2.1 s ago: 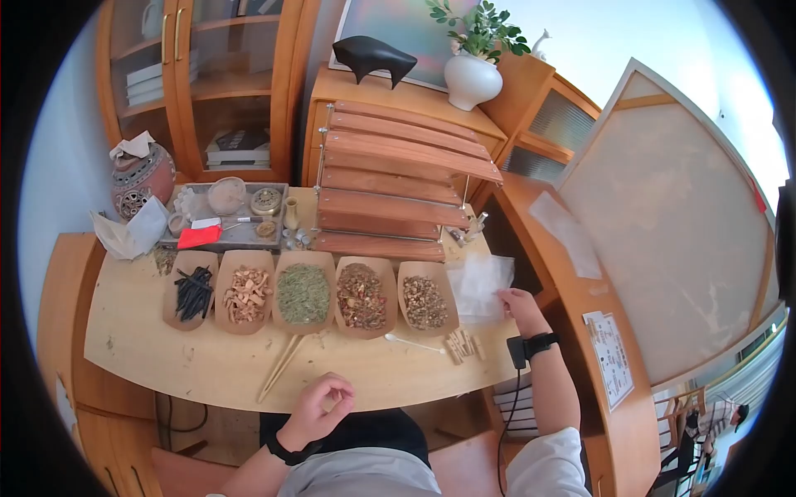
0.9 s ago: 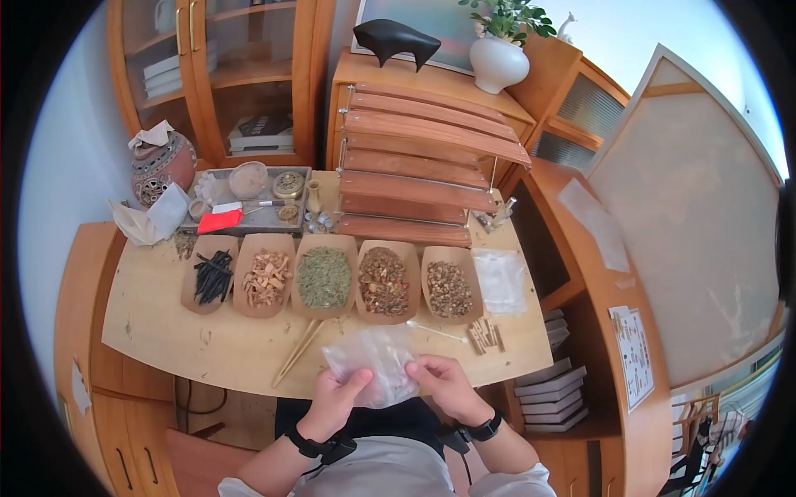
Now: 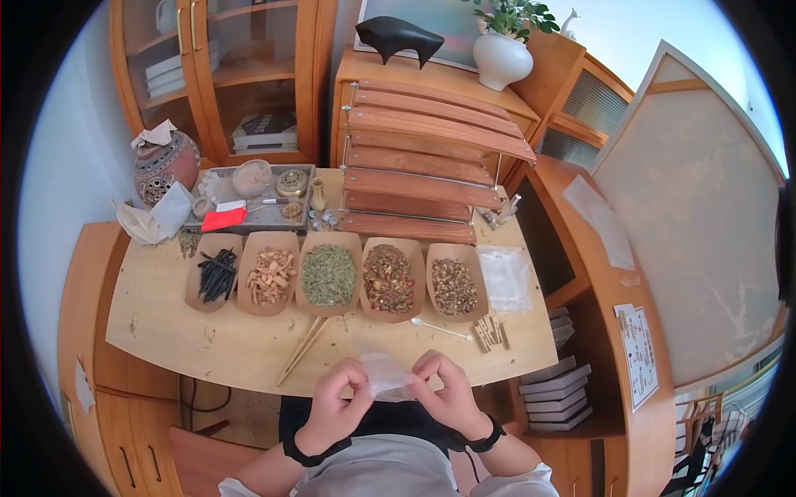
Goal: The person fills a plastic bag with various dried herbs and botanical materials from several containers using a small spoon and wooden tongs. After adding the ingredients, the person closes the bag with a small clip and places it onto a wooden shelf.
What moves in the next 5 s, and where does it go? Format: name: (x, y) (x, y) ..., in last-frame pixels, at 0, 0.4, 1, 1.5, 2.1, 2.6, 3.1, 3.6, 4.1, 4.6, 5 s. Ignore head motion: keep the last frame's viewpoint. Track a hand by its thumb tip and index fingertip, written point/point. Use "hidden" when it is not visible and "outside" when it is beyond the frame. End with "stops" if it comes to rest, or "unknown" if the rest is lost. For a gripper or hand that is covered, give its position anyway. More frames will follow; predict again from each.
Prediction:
translucent plastic bag: (387, 372) (394, 370) (391, 383) (399, 375) (389, 390) (385, 394) (266, 376) (259, 375) (265, 370) (397, 252) (410, 241)
wooden tongs: (303, 348) (303, 348) (303, 348) (303, 348) (303, 348) (303, 348) (303, 348) (332, 359) (345, 355) (479, 286) (480, 294)
left hand: (375, 388)/(364, 389) (389, 404)/(376, 401) (381, 420)/(381, 414) (400, 421)/(392, 383) (388, 417)/(383, 361) (383, 411)/(380, 368) (295, 388)/(252, 349) (286, 385)/(245, 351) (295, 385)/(251, 345) (399, 284)/(383, 225) (419, 275)/(403, 226)
right hand: (407, 383)/(417, 379) (417, 373)/(411, 354) (418, 380)/(406, 361) (422, 373)/(413, 350) (402, 390)/(391, 349) (397, 396)/(385, 360) (341, 380)/(328, 356) (336, 389)/(323, 367) (367, 376)/(357, 356) (495, 303)/(498, 295) (491, 302)/(491, 305)

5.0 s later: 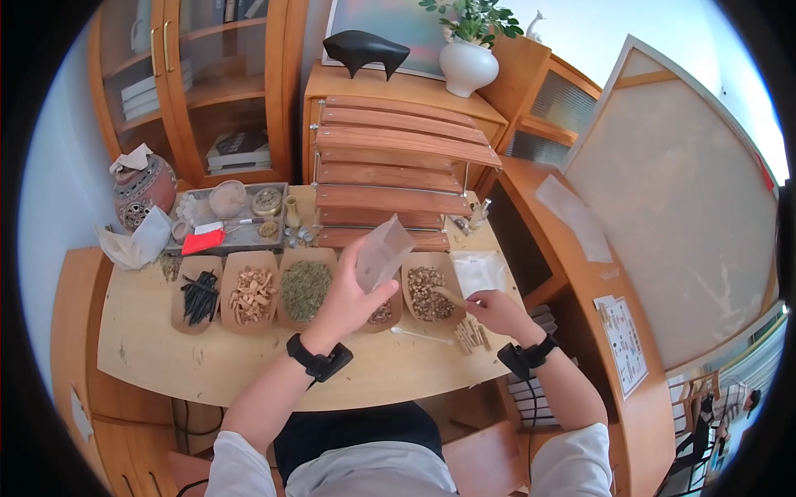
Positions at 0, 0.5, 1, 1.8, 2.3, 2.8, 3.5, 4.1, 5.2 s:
translucent plastic bag: (382, 253) (375, 268) (362, 264) (383, 279) stops
wooden tongs: (455, 299) (475, 298) (464, 304) (456, 288) (417, 275) (460, 276) (453, 290) (448, 286) (437, 311)
left hand: (393, 285)/(375, 239) (388, 299)/(371, 252) (379, 293)/(359, 252) (390, 311)/(372, 260) (392, 312)/(373, 261) (386, 306)/(368, 259) stops
right hand: (468, 306)/(469, 308) (488, 306)/(495, 307) (482, 309)/(487, 313) (473, 298)/(473, 300) (443, 290)/(448, 290) (475, 281)/(479, 285) (469, 291)/(474, 298) (465, 291)/(467, 296) (458, 315)/(468, 319)

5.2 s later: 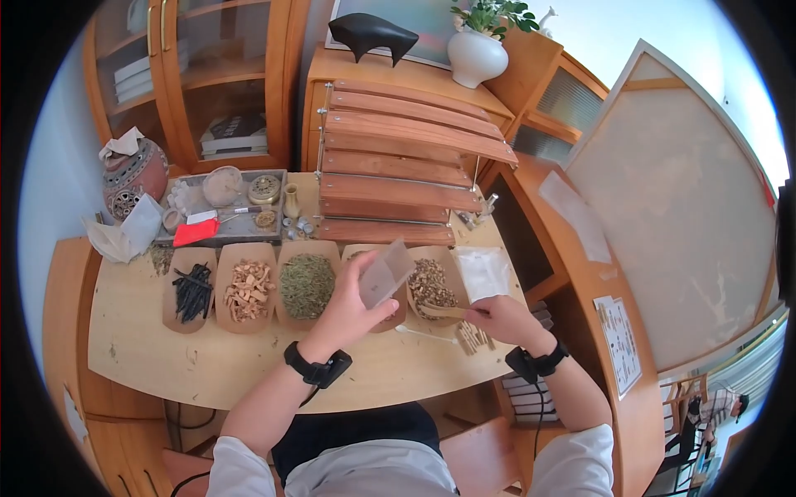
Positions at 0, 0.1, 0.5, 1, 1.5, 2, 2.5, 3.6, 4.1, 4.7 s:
wooden tongs: (448, 312) (442, 311) (468, 303) (449, 293) (455, 271) (439, 263) (449, 275) (433, 264) (462, 270) (443, 289)
right hand: (467, 315)/(475, 319) (461, 315)/(469, 319) (487, 304)/(491, 315) (464, 295)/(469, 304) (476, 278)/(475, 295) (468, 272)/(466, 277) (466, 277)/(469, 280) (460, 273)/(458, 278) (486, 279)/(488, 284) (458, 291)/(466, 296)

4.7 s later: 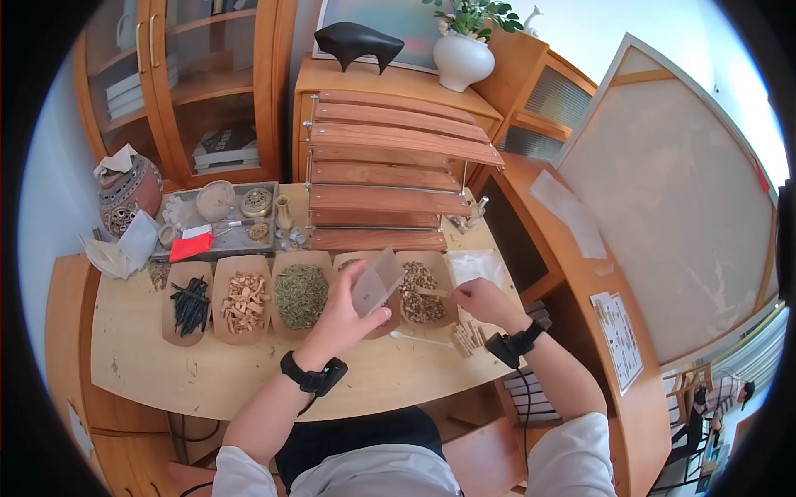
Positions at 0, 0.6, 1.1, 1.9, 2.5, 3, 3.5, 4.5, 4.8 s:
translucent plastic bag: (376, 282) (376, 281) (376, 281) (376, 282) hidden hidden (377, 282) (364, 268) (346, 279)
wooden tongs: (437, 293) (437, 268) (438, 266) (437, 284) (450, 289) (434, 289) (437, 265) (405, 354) (363, 356)
right hand: (451, 295)/(459, 299) (462, 275)/(460, 287) (463, 277)/(464, 275) (452, 286)/(456, 286) (468, 287)/(479, 295) (449, 293)/(454, 297) (462, 274)/(460, 283) (428, 365)/(431, 358) (400, 367)/(402, 357)

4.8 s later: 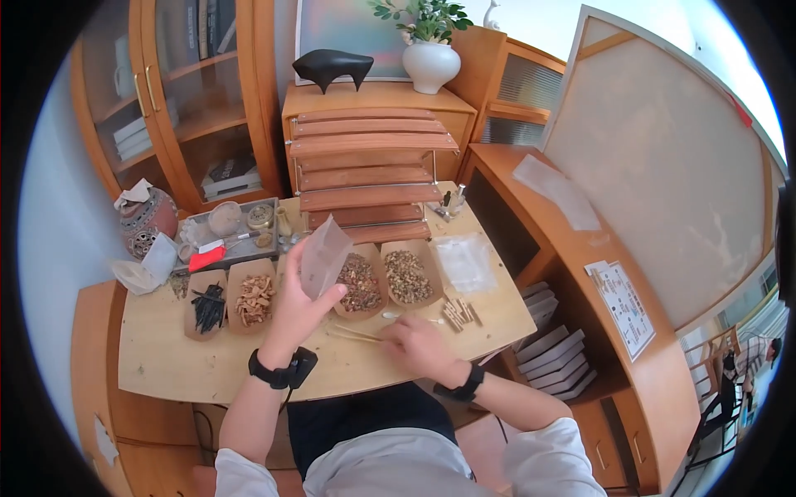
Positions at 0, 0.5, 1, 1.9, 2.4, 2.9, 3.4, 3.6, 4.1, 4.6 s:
translucent plastic bag: (325, 257) (339, 324) (333, 288) (373, 267) (382, 266) (377, 262) stops
wooden tongs: (358, 335) (374, 340) stops
small white spoon: (408, 318) (408, 318) (441, 289) (426, 280) (422, 253) (432, 253) (423, 270) (427, 260) (430, 243) (422, 277)
left hand: (343, 286)/(312, 239) (359, 355)/(324, 306) (348, 319)/(314, 271) (374, 293)/(361, 247) (385, 291)/(369, 248) (382, 289)/(363, 245) stops
right hand: (389, 341)/(390, 332) (433, 322)/(435, 324) (465, 296)/(467, 293) (447, 283)/(447, 290) (448, 255)/(449, 264) (453, 251)/(455, 252) (441, 269)/(440, 276) (448, 260)/(447, 268) (455, 242)/(455, 244) (440, 274)/(439, 281)

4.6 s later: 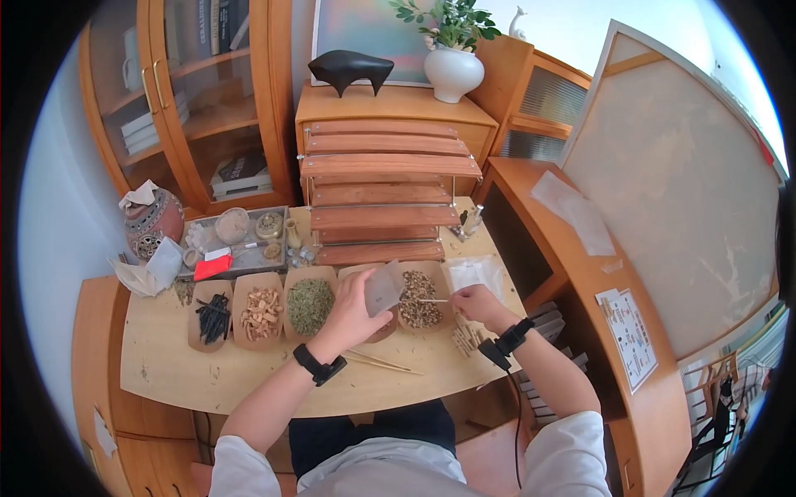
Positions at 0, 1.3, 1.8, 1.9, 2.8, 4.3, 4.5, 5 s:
small white spoon: (433, 301) (436, 282) (444, 284) (452, 283) (441, 277) (430, 276) (424, 275) (438, 303)
right hand: (451, 300)/(450, 306) (455, 280)/(456, 278) (465, 283)/(465, 281) (471, 282)/(470, 280) (461, 278)/(458, 286) (456, 278)/(456, 287) (450, 273)/(452, 274) (456, 300)/(458, 303)

